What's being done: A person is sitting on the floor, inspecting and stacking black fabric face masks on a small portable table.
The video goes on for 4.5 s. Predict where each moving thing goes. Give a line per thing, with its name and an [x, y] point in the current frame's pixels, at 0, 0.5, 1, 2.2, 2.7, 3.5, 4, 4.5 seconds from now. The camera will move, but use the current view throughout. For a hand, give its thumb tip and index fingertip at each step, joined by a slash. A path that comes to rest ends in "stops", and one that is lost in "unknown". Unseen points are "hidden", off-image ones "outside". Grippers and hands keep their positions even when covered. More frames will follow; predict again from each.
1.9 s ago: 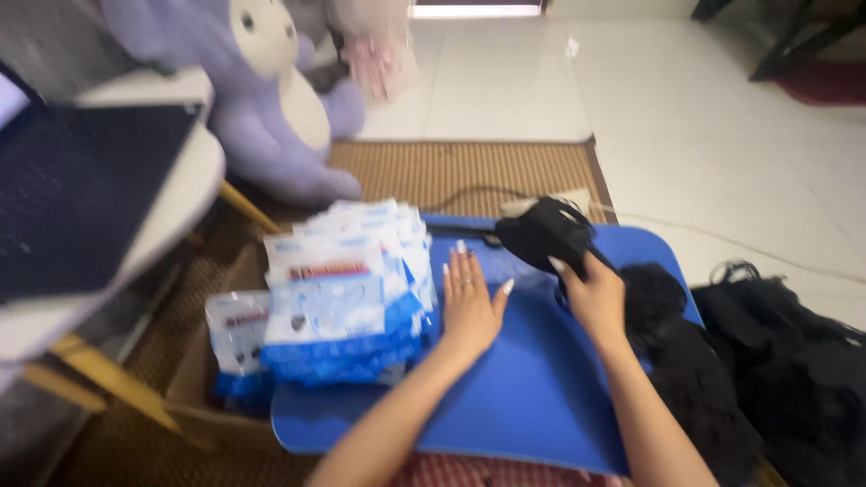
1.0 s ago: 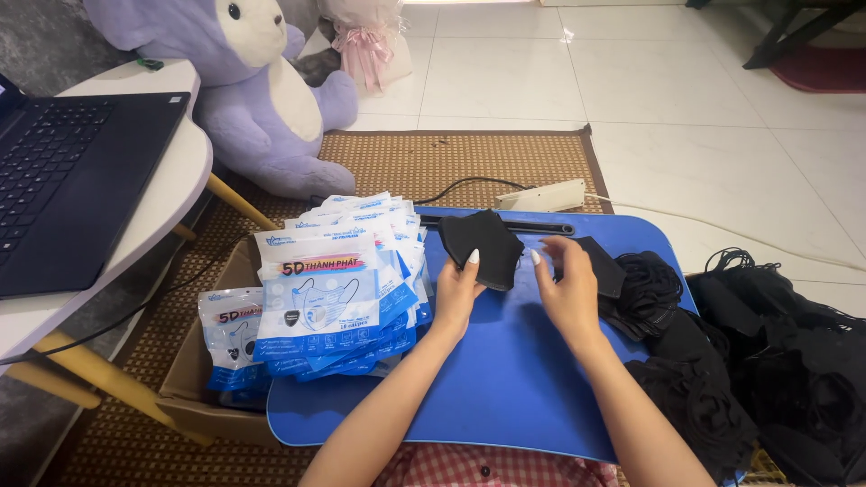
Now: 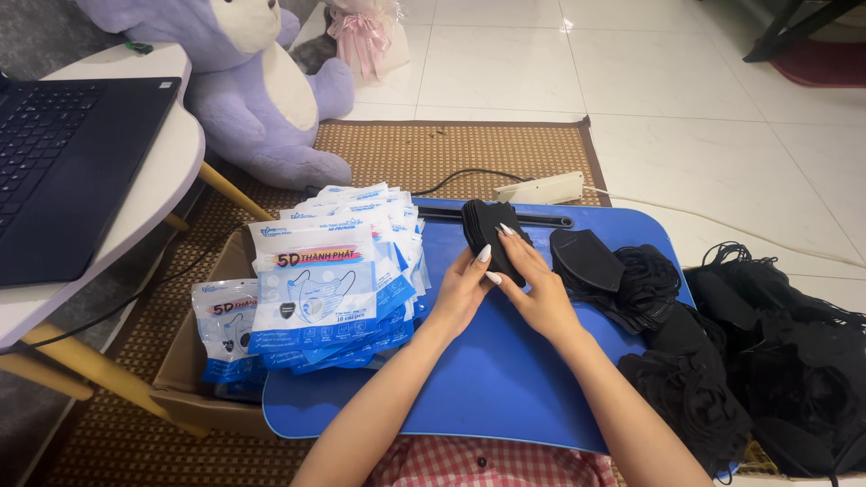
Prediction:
right hand: [492, 275]/[501, 231] [500, 268]/[499, 232] [497, 271]/[499, 233] [531, 260]/[507, 230] [533, 262]/[507, 227] [531, 265]/[511, 235] [535, 262]/[514, 226] [517, 264]/[512, 231]

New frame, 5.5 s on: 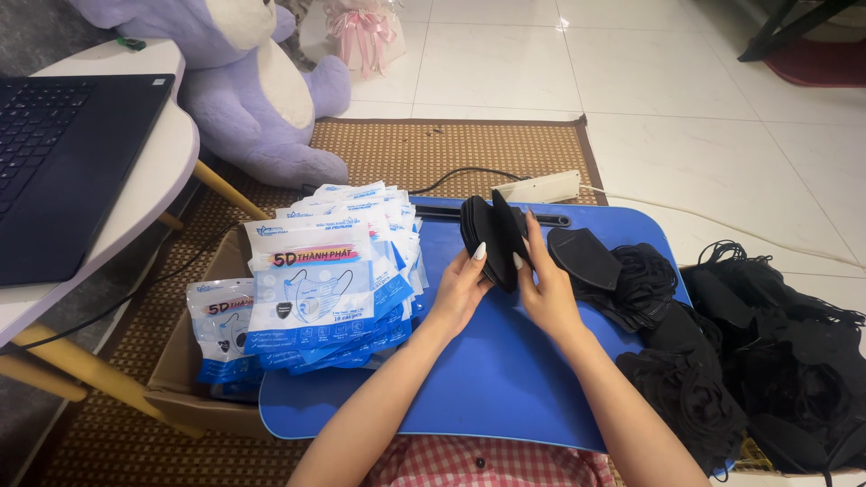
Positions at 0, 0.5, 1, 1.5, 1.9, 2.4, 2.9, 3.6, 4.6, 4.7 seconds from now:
stack of black face masks: [494, 239] [494, 239] [494, 239] [492, 238] [493, 238] [493, 236] [497, 235] [518, 208] [515, 263] [532, 212]
left hand: [486, 251]/[488, 233] [483, 250]/[488, 235] [482, 249]/[488, 234] [483, 249]/[487, 234] [483, 249]/[487, 233] [483, 245]/[488, 232] [481, 246]/[487, 233] [479, 240]/[483, 216] [452, 247]/[460, 231] [445, 243]/[453, 231]
right hand: [523, 262]/[528, 213] [533, 261]/[524, 221] [517, 260]/[508, 234] [516, 260]/[509, 232] [519, 260]/[510, 226] [524, 256]/[518, 228] [537, 251]/[531, 213] [552, 229]/[547, 195] [556, 280]/[520, 264] [564, 250]/[536, 226]

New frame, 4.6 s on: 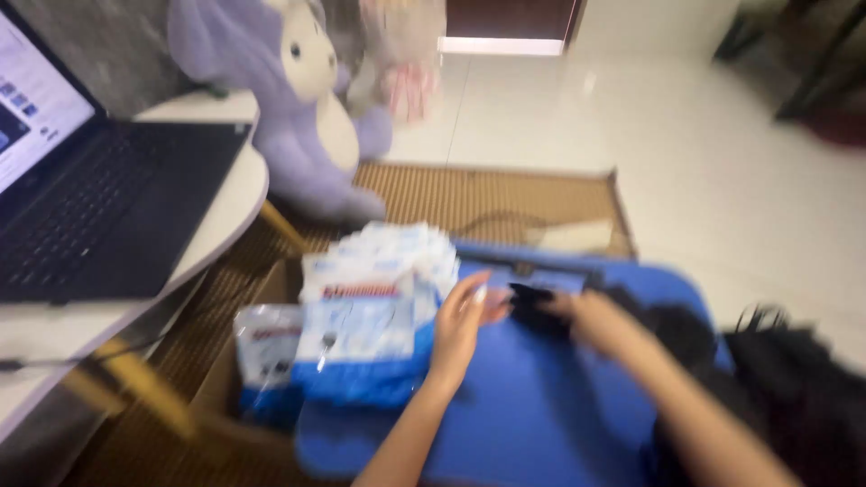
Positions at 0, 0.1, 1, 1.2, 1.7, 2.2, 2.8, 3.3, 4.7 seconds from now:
stack of black face masks: [539, 310] [557, 262] [512, 288] stops
left hand: [481, 293]/[488, 278] [474, 289]/[480, 277] [501, 293]/[510, 284] [505, 292]/[508, 283] [508, 290]/[509, 282] [508, 291]/[510, 281] [511, 290]/[505, 284] [516, 292]/[513, 284] [504, 290]/[511, 282]
right hand: [580, 330]/[544, 312] [590, 301]/[562, 276] [513, 326]/[516, 283] [516, 326]/[519, 283] [546, 318]/[531, 285] [521, 325]/[528, 285] [515, 333]/[527, 283] [531, 321]/[530, 283] [526, 323]/[526, 285]

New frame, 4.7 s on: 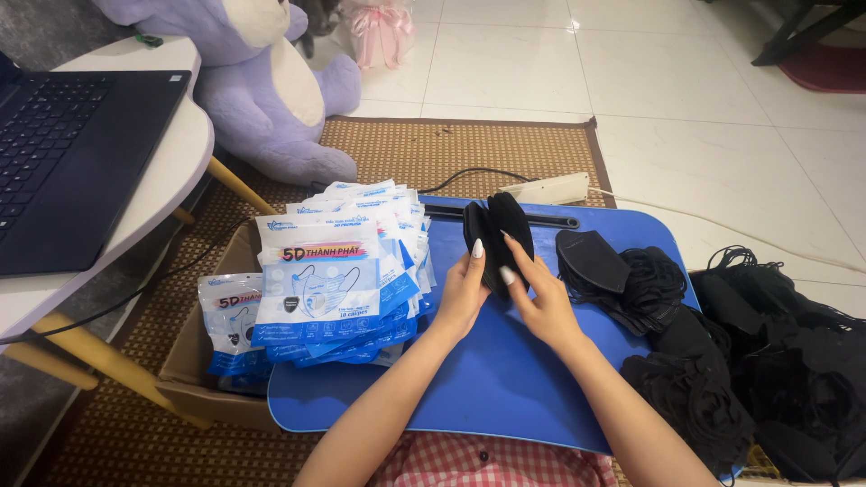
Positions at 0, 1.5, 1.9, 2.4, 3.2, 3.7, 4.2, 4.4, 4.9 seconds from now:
left hand: [485, 243]/[493, 235] [502, 257]/[496, 241] stops
right hand: [507, 277]/[507, 238] [501, 282]/[505, 242] [503, 279]/[506, 241] [531, 269]/[541, 229] [508, 278]/[509, 240] [510, 279]/[514, 240] [506, 281]/[516, 239] [510, 277]/[514, 238] [512, 276]/[517, 237]

